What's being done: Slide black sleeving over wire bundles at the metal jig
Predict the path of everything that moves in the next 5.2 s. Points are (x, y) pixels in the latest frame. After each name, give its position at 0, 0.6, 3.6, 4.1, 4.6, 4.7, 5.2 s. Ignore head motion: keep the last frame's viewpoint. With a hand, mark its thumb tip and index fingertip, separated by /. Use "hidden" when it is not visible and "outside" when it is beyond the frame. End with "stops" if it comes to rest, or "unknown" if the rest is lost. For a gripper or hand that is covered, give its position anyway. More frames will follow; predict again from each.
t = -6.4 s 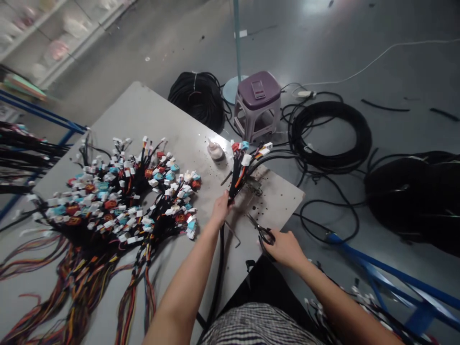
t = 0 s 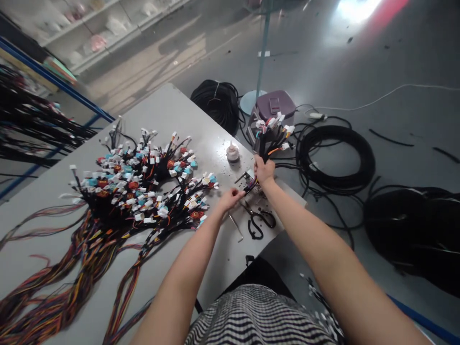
metal hex key: (236, 226) (233, 220) (250, 193) stops
multicolored wire bundle with connectors: (262, 161) (253, 179) stops
long black sleeving: hidden hidden hidden (162, 249) (209, 290) (218, 298) (241, 261)
right hand: (257, 154)/(258, 164) (235, 232)/(233, 227) (330, 334)/(325, 338) unknown

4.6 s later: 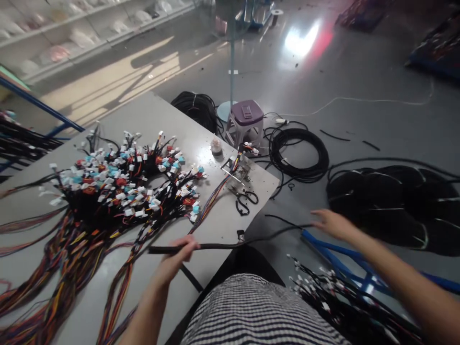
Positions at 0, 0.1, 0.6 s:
long black sleeving: (208, 246) (216, 247) (232, 219)
left hand: (199, 244)/(200, 252) (227, 246)/(227, 255) (231, 224)/(232, 219)
right hand: (303, 218)/(305, 215) (262, 235)/(257, 218) (236, 224)/(230, 221)

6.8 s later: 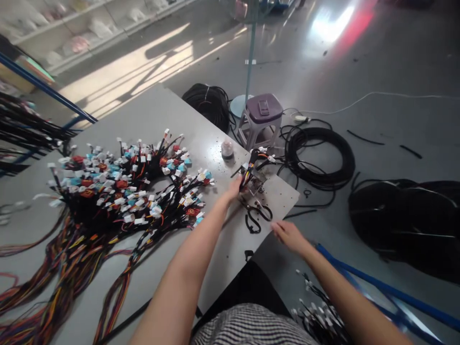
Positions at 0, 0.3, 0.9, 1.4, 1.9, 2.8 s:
multicolored wire bundle with connectors: (248, 172) (250, 167) (264, 162) (259, 155) (259, 160) (240, 173)
long black sleeving: (230, 213) (231, 205) (243, 180) (244, 182) (244, 181) (224, 233)
left hand: (239, 173)/(247, 184) (244, 170)/(248, 183) (253, 178)/(251, 183) (242, 178)/(243, 192) (243, 180)/(241, 193) (232, 179)/(239, 195)
right hand: (269, 222)/(270, 232) (243, 235)/(243, 239) (255, 150)/(262, 152) (251, 148)/(255, 163) (252, 159)/(254, 163) (255, 213)/(254, 228)

